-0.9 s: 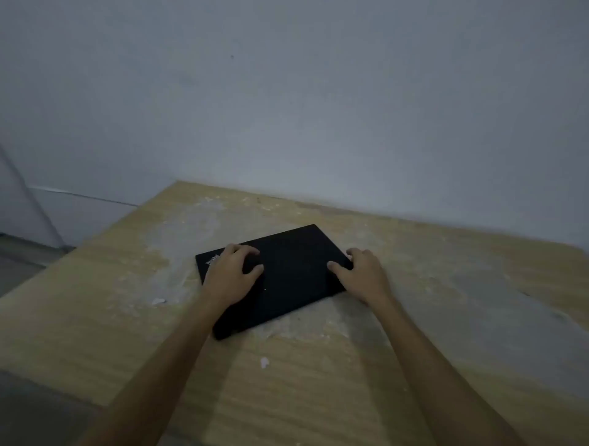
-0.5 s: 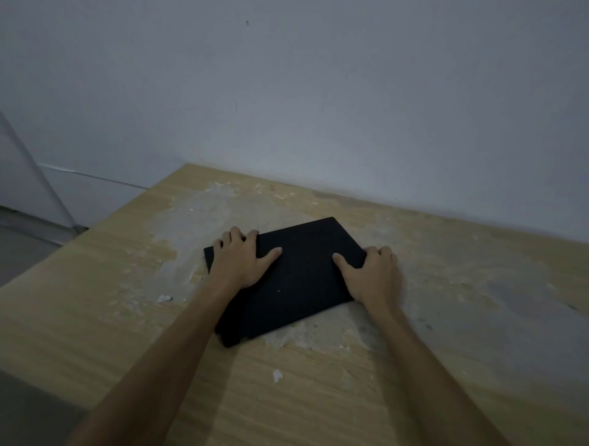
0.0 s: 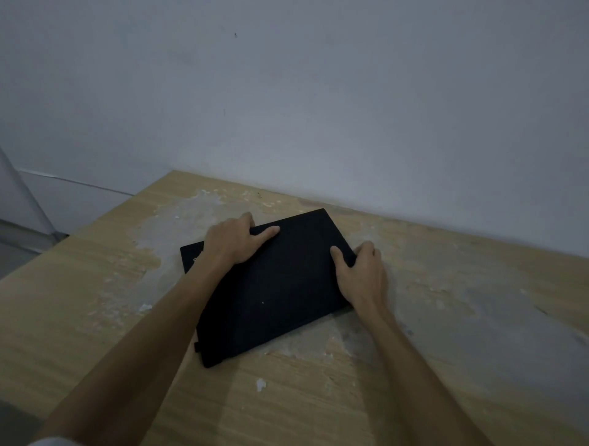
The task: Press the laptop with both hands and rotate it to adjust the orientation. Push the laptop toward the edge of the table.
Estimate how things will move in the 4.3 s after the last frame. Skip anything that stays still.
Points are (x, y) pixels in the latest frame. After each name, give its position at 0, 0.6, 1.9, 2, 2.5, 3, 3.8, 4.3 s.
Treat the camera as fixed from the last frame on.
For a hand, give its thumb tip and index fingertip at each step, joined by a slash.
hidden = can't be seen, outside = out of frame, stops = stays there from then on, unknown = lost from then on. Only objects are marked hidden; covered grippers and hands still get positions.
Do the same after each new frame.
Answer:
black laptop: (270, 282) (305, 280) (379, 242) (379, 226) (386, 175) (393, 240) (377, 248) (372, 252)
left hand: (278, 229)/(247, 236) (297, 194)/(278, 222) (363, 147)/(332, 176) (347, 135)/(324, 165) (288, 129)/(295, 154) (318, 195)/(319, 213) (326, 215)/(316, 232) (325, 223)/(316, 236)
right hand: (335, 247)/(353, 258) (379, 170)/(391, 209) (371, 83)/(389, 101) (401, 79)/(410, 72) (520, 135)/(543, 124) (494, 223)/(477, 242) (441, 238)/(435, 259) (428, 246)/(428, 262)

